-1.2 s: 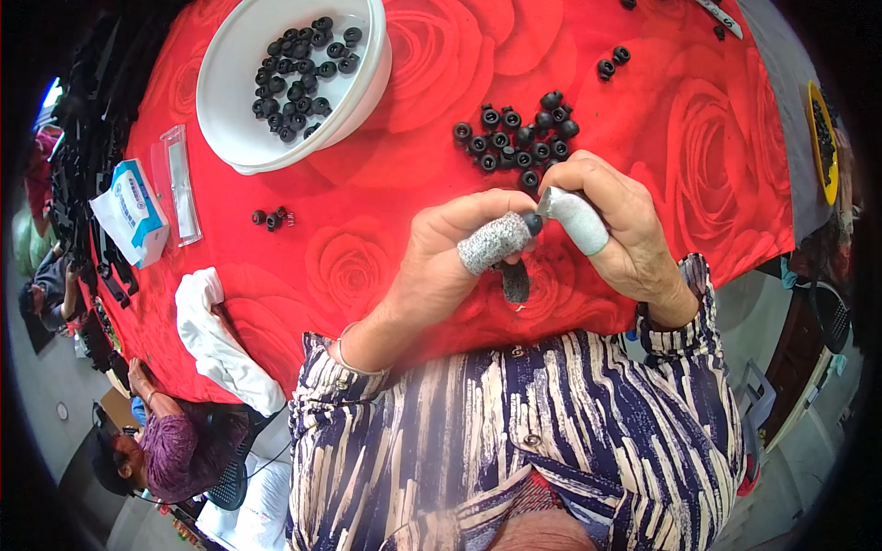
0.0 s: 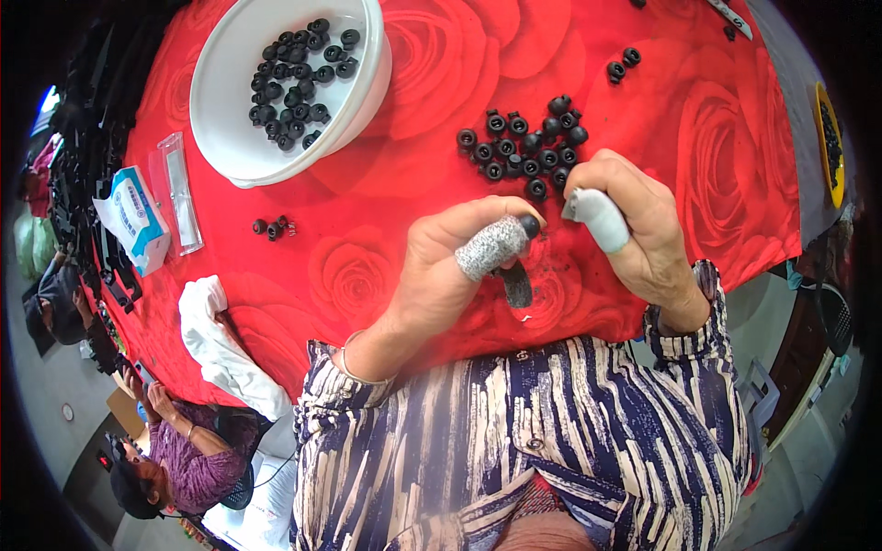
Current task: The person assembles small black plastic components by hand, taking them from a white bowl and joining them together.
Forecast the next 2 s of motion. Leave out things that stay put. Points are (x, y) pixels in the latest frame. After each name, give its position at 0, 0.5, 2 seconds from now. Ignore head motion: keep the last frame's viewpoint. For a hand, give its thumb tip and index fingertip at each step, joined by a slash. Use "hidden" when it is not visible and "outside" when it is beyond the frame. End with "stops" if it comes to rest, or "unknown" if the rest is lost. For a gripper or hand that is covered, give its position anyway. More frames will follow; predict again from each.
small round black plastic component: (528, 226) (542, 240) (545, 246)
small metal blade: (571, 208) (552, 222) (581, 305)
left hand: (505, 234)/(529, 207) (519, 249)/(541, 216) (520, 244)/(546, 232)
right hand: (570, 214)/(570, 202) (560, 223)/(558, 211) (559, 264)/(551, 236)

